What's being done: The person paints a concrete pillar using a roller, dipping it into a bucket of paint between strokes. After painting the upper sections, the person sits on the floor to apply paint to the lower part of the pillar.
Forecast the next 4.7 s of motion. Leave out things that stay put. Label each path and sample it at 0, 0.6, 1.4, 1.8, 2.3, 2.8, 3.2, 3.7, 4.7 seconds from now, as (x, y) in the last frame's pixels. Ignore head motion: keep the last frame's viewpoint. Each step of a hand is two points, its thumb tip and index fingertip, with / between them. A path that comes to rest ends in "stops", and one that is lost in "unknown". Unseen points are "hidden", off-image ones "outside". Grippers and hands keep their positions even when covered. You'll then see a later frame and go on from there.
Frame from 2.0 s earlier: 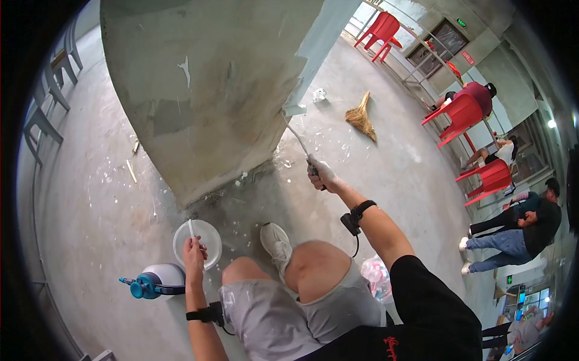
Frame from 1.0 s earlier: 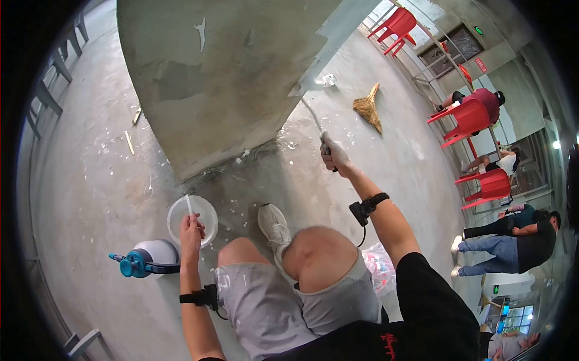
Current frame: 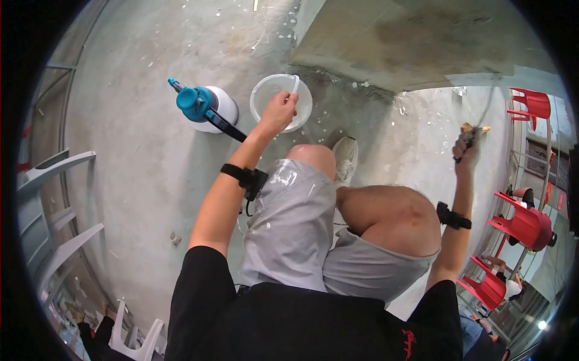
small paint roller: (484, 113) (449, 111) (450, 112) (467, 116) (443, 115) (495, 115) (458, 113) (448, 114) (493, 116)
right hand: (480, 129)/(468, 138) (448, 124)/(436, 137) (450, 130)/(441, 145) (466, 129)/(455, 144) (444, 129)/(436, 146) (489, 130)/(475, 141) (456, 128)/(444, 144) (447, 130)/(439, 146) (486, 134)/(472, 148)

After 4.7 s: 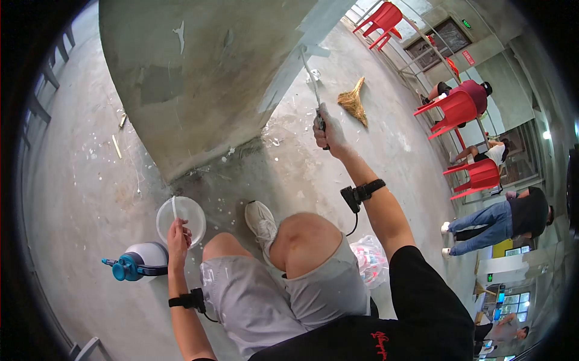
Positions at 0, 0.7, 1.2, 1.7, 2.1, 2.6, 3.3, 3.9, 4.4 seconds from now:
small paint roller: (315, 87) (310, 95) (308, 96) (305, 100) (318, 83) (314, 87) (349, 45) (337, 64) (354, 28)
right hand: (323, 106)/(323, 128) (318, 110)/(318, 133) (317, 111)/(317, 134) (313, 116)/(314, 138) (326, 99)/(323, 123) (321, 104)/(319, 127) (355, 63)/(346, 87) (344, 85)/(338, 110) (362, 47)/(354, 74)

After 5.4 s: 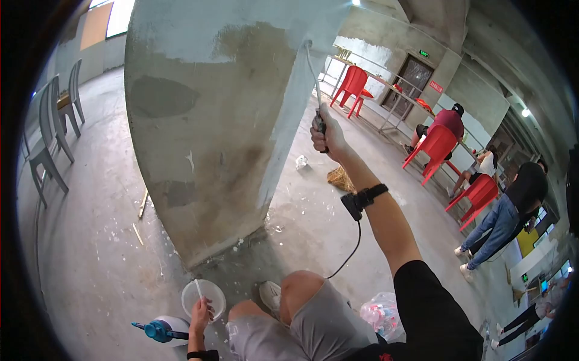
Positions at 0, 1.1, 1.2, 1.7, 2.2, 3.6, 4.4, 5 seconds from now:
small paint roller: (317, 87) (295, 130) (290, 151) (301, 110) (293, 149) (315, 111) (317, 114) (320, 71)
right hand: (325, 105)/(321, 130) (304, 148)/(301, 172) (300, 167)/(300, 189) (312, 126)/(314, 153) (304, 163)/(304, 187) (324, 125)/(320, 149) (326, 129)/(326, 154) (328, 88)/(321, 114)

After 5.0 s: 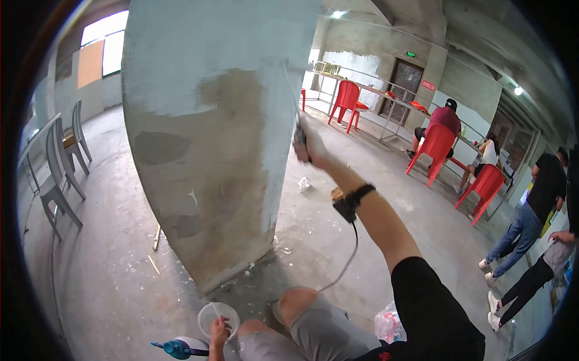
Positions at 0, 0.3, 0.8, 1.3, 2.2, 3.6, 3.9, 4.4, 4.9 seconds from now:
small paint roller: (294, 101) (292, 162) (288, 56) (277, 161) (271, 166) (291, 161) (283, 205) (285, 176) (277, 234)
right hand: (304, 116)/(301, 141) (299, 174)/(302, 195) (293, 68)/(287, 93) (285, 177)/(290, 198) (279, 182)/(281, 203) (299, 175)/(297, 194) (291, 216)/(294, 233) (292, 191)/(292, 210) (285, 243)/(289, 257)

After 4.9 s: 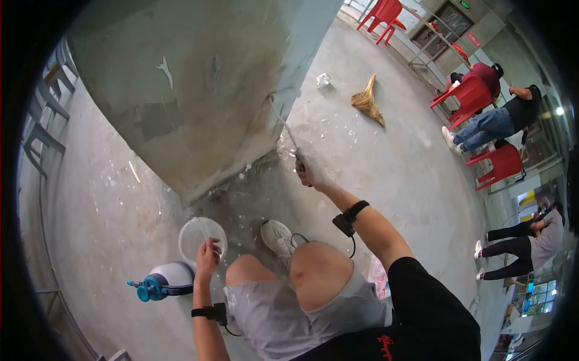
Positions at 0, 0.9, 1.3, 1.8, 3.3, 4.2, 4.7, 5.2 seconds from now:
small paint roller: (290, 134) (283, 146) (291, 118) (263, 184) (216, 243) (230, 240) (236, 236) (239, 234)
left hand: (209, 238)/(218, 242) (204, 239)/(214, 242) (202, 239)/(212, 241) (194, 241)/(201, 243) (188, 244)/(193, 245) (191, 244)/(194, 245) unknown
right hand: (300, 148)/(301, 168) (294, 161)/(297, 178) (301, 135)/(301, 157) (288, 196)/(294, 202) (225, 239)/(229, 232) (255, 230)/(250, 222) (263, 223)/(260, 217) (267, 223)/(264, 216)

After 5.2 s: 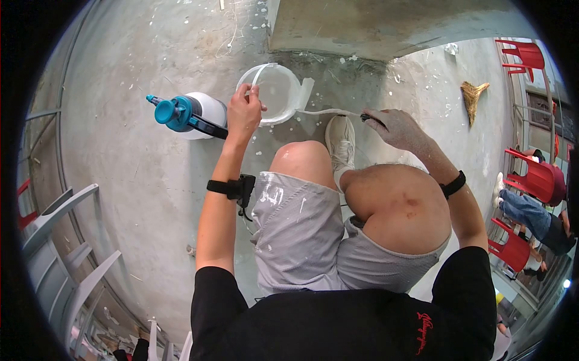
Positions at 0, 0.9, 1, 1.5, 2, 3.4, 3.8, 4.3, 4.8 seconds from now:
small paint roller: (327, 111) (425, 83) (448, 78) (506, 62) (465, 74) (506, 60) (509, 52) hidden (501, 48)
right hand: (372, 122)/(368, 113) (426, 114)/(422, 114) (445, 110)/(441, 109) (493, 87)/(485, 81) (461, 98)/(450, 100) (499, 83)/(485, 94) (504, 81)/(489, 89) unknown

